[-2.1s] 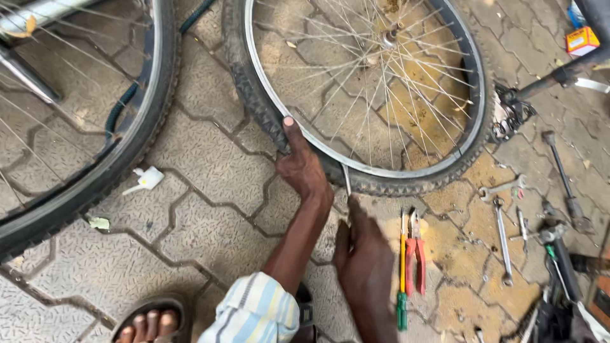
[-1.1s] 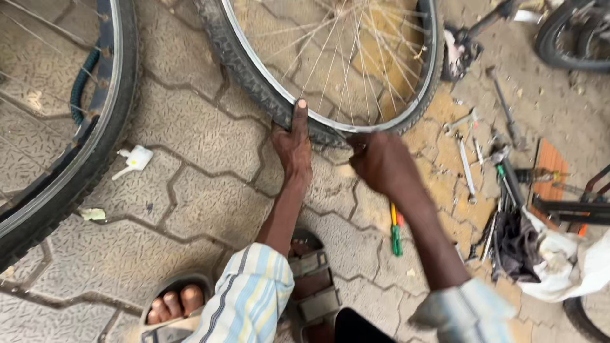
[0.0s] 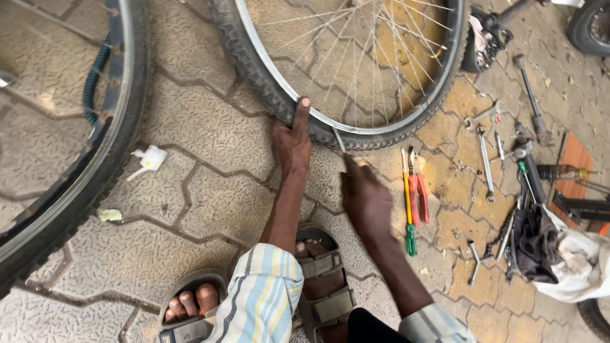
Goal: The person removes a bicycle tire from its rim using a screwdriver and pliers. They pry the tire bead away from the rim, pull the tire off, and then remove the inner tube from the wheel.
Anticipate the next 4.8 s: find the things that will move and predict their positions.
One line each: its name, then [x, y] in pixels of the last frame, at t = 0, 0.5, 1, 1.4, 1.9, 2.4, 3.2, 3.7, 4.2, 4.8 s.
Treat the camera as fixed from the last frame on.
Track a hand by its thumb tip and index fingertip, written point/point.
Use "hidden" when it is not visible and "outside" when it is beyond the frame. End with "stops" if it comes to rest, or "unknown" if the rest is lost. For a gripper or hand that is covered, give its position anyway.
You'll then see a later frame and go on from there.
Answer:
detached bicycle wheel with knobby black tire: [348, 29] [362, 49] [355, 39] [352, 34] [352, 34] [354, 37] outside [370, 10] [360, 11] [363, 36]
screwdriver with dark red handle: [343, 150] [359, 156] [352, 147] [356, 140] [341, 152] [360, 140] [365, 95] [359, 86] [342, 65] [335, 60]
yellow-shaft screwdriver with green handle: [407, 202] [407, 202] [407, 202] [407, 202] [407, 202] [407, 202] [407, 202] [407, 202] [407, 202] [424, 192]
left hand: [306, 103]/[304, 118] [313, 114]/[305, 130] [312, 106]/[302, 136] [309, 107]/[302, 133] [311, 107]/[305, 131] [311, 108]/[302, 127] [315, 92]/[312, 117] [317, 90]/[303, 99] [347, 80]/[323, 20] [333, 79]/[318, 43]
right hand: [345, 173]/[345, 153] [368, 175]/[365, 157] [363, 158]/[364, 160] [380, 152]/[362, 146] [349, 175]/[344, 156] [382, 148]/[368, 147] [369, 99]/[359, 92] [370, 81]/[360, 76] [348, 55]/[334, 21] [427, 205]/[431, 202]

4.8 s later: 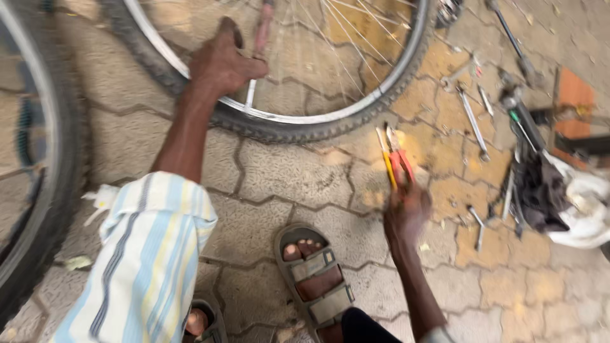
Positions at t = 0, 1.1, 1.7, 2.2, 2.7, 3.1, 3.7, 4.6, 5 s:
detached bicycle wheel with knobby black tire: [281, 19] [292, 18] [292, 2] outside outside outside outside outside outside
screwdriver with dark red handle: [259, 52] [272, 64] [274, 55] [258, 33] [247, 33] [251, 30] [255, 34] [249, 27] [245, 26]
yellow-shaft screwdriver with green handle: [391, 173] [334, 180] [331, 178] [323, 164] [356, 75] [371, 99] [341, 157] [334, 151] [353, 99]
left hand: [261, 74]/[237, 38] [286, 83]/[240, 34] [276, 79]/[243, 41] [257, 56]/[231, 14] [247, 49]/[227, 16] [258, 44]/[242, 38] [277, 49]/[252, 39] [264, 41]/[244, 33] [256, 39]/[239, 33]
right hand: [398, 186]/[403, 181] [345, 210]/[345, 190] [341, 205]/[340, 185] [321, 183]/[322, 159] [356, 53]/[357, 58] [383, 89]/[382, 85] [351, 173]/[350, 157] [337, 168]/[337, 148] [351, 85]/[356, 87]

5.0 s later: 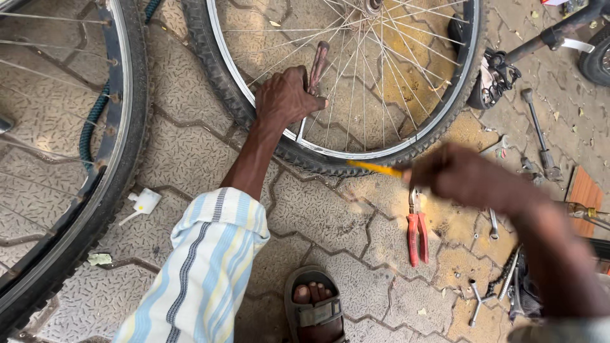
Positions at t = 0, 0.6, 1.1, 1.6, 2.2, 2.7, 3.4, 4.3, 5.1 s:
detached bicycle wheel with knobby black tire: [343, 38] [349, 33] [351, 39] [354, 57] [356, 49] [361, 39] [346, 33] [354, 51] [351, 49]
screwdriver with dark red handle: [312, 91] [316, 98] [323, 111] [315, 92] [314, 72] [314, 72] [293, 65] [298, 62] [299, 46]
yellow-shaft screwdriver with green handle: [389, 171] [402, 133] [400, 201] [376, 234] [359, 202] [350, 209] [392, 101] [377, 216] [348, 206]
left hand: [318, 104]/[304, 94] [334, 110]/[305, 94] [332, 117]/[310, 106] [321, 105]/[297, 84] [322, 91]/[299, 77] [323, 93]/[299, 78] [312, 90]/[286, 73] [297, 81]/[293, 24] [314, 69]/[292, 35]
right hand: [405, 181]/[405, 179] [416, 117]/[409, 121] [404, 228]/[403, 221] [384, 269]/[387, 240] [367, 229]/[370, 210] [353, 244]/[359, 220] [401, 93]/[391, 98] [393, 251]/[391, 227] [355, 243]/[357, 219]

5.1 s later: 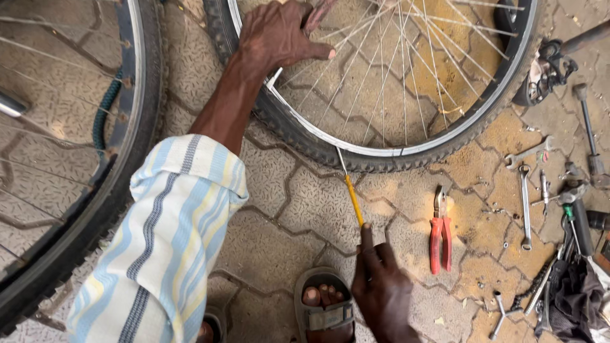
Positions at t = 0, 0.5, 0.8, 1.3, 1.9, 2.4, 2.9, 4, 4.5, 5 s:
detached bicycle wheel with knobby black tire: [374, 33] [360, 12] [358, 5] [368, 11] [382, 29] [390, 20] [392, 60] [375, 57] [359, 49] [343, 41]
screwdriver with dark red handle: [309, 29] [298, 22] [295, 20] [300, 26] [286, 9] stops
yellow-shaft screwdriver with green handle: [358, 212] [364, 188] [401, 151] [424, 120] [429, 238] [419, 239] [419, 276] [362, 275] [358, 260] [396, 239]
left hand: [329, 56]/[306, 17] [317, 48]/[288, 30] [313, 45]/[286, 24] [328, 44]/[297, 1] [282, 114]/[231, 102] [272, 77]/[293, 82] [240, 112]/[268, 106] [265, 119]/[287, 128] [259, 118]/[281, 126] [249, 119]/[269, 118]
right hand: [363, 255]/[368, 229] [370, 229]/[373, 198] [420, 168]/[422, 172] [452, 115]/[449, 116] [440, 272]/[443, 247] [431, 278]/[432, 251] [432, 318]/[432, 283] [363, 322]/[373, 295] [356, 309]/[364, 280] [405, 270]/[398, 243]

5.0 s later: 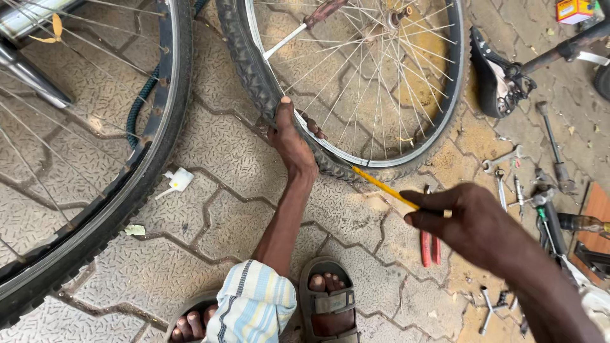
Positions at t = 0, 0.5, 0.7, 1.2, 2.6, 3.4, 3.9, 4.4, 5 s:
detached bicycle wheel with knobby black tire: [357, 48] [350, 39] [349, 27] [354, 49] [358, 63] [341, 43] [356, 55] [363, 57] [367, 65]
yellow-shaft screwdriver with green handle: [398, 196] [399, 152] [390, 149] [352, 209] [349, 217] [380, 151] [393, 123] [373, 174] [379, 218]
left hand: [283, 104]/[296, 106] [270, 109]/[285, 118] [271, 100]/[287, 112] [286, 99]/[297, 102] [289, 113]/[297, 117] [270, 109]/[284, 116] [279, 118]/[289, 113] [262, 103]/[266, 91] [259, 82]/[271, 74]
right hand: [406, 217]/[399, 202] [426, 159]/[407, 153] [410, 158]/[394, 151] [352, 244]/[361, 227] [346, 251]/[354, 229] [390, 163]/[391, 167] [408, 119]/[405, 116] [384, 180]/[375, 185] [388, 245]/[387, 223]

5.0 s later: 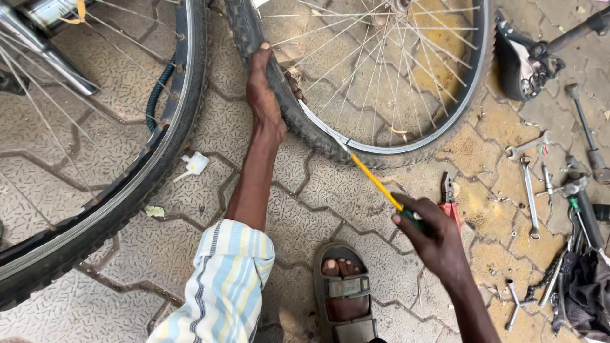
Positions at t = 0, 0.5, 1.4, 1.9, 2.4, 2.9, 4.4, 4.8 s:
detached bicycle wheel with knobby black tire: [370, 33] [374, 40] [362, 13] [368, 39] [363, 34] [365, 29] [367, 27] [371, 25]
yellow-shaft screwdriver with green handle: [386, 192] [362, 198] [390, 150] [359, 196] [414, 155] [417, 116] [403, 106] [398, 144]
left hand: [262, 54]/[275, 49] [274, 35]/[288, 53] [259, 46]/[276, 59] [284, 57]/[300, 66] [281, 78]/[288, 75] [274, 68]/[289, 75] [274, 75]/[283, 74] [266, 53]/[278, 59]
right hand: [396, 220]/[394, 198] [363, 230]/[367, 211] [410, 169]/[410, 160] [358, 236]/[365, 212] [434, 177]/[424, 162] [438, 109]/[431, 106] [429, 106]/[417, 95] [414, 151]/[411, 146]

